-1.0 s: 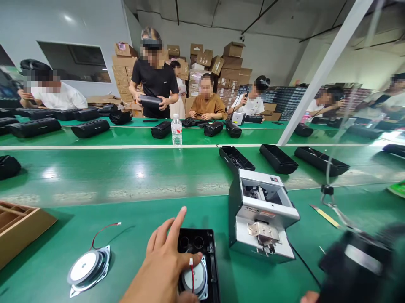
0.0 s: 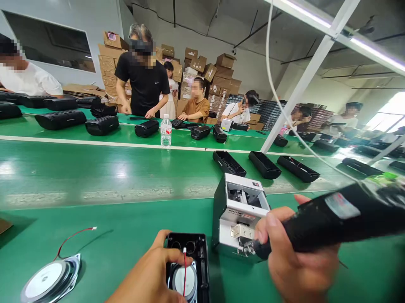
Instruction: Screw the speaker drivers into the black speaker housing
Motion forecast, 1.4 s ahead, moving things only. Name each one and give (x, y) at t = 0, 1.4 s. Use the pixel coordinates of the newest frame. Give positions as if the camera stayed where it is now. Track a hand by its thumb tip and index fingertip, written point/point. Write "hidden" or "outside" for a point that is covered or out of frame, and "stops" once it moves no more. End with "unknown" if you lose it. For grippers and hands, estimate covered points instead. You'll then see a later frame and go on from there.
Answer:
black speaker housing: (188, 271) (185, 286)
left hand: outside/(188, 270) outside/(195, 278)

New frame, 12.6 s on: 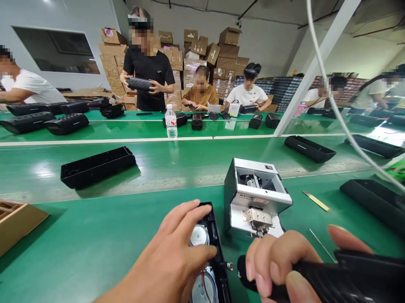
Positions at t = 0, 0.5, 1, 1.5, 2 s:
black speaker housing: (204, 257) (203, 266) (203, 266) (203, 266) (203, 260)
black electric screwdriver: hidden hidden outside (302, 205) (291, 258)
left hand: (197, 255)/(211, 257) (214, 271)/(214, 278) (226, 239)/(227, 255) (241, 185)/(256, 176) (203, 287)/(198, 274)

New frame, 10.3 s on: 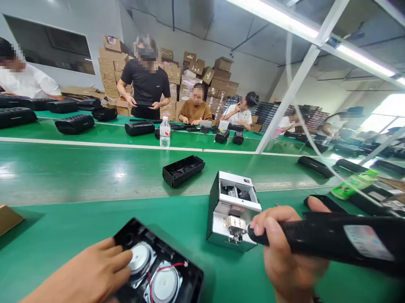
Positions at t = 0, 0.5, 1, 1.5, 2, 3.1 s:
black electric screwdriver: (332, 238) (292, 260) (247, 243) (243, 231) (248, 244) (322, 239)
right hand: (265, 218)/(307, 198) (255, 240)/(269, 223) (222, 234)/(244, 204) (209, 231)/(228, 205) (201, 241)/(211, 224) (265, 218)/(309, 197)

